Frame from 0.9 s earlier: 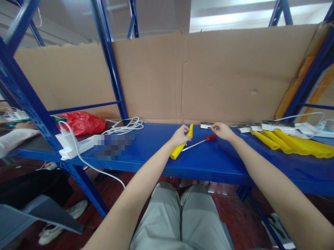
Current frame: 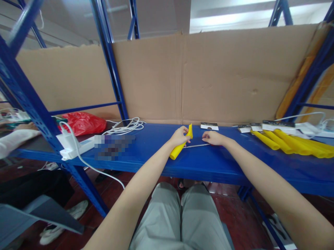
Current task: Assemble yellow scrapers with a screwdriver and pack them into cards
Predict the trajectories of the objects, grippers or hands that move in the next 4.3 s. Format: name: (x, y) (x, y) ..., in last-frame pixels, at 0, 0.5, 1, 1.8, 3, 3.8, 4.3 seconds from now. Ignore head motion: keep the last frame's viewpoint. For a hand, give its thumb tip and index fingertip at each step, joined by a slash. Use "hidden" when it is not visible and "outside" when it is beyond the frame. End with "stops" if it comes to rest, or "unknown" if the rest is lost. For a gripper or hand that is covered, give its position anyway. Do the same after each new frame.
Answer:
yellow clamp plate: (190, 131) (192, 131) (195, 131) (194, 131) (194, 131) (195, 130) (197, 130)
left hand: (189, 138)/(189, 133) (191, 138)/(190, 133) (193, 137)/(191, 132) (192, 137)/(191, 131) (192, 137)/(191, 132) (193, 136)/(191, 130) (194, 136)/(195, 129)
right hand: (203, 139)/(201, 139) (200, 135)/(199, 136) (200, 132)/(198, 134) (226, 132)/(226, 135) (220, 136)/(217, 136) (204, 130)/(199, 130) (201, 133)/(200, 133)

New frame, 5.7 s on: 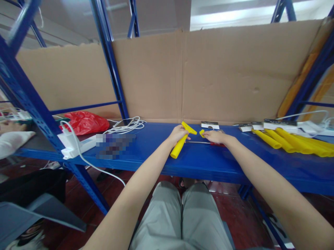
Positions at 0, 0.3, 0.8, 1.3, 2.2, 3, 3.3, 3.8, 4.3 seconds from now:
yellow scraper body: (181, 143) (181, 143) (184, 141) (187, 135) hidden (195, 127) stops
right hand: (204, 135)/(199, 136) (203, 133)/(199, 134) (202, 132)/(199, 133) (206, 136)/(200, 134) (205, 138)/(200, 136) (206, 137)/(200, 135) (206, 137)/(200, 136) (218, 131)/(213, 129) (223, 130)/(218, 129)

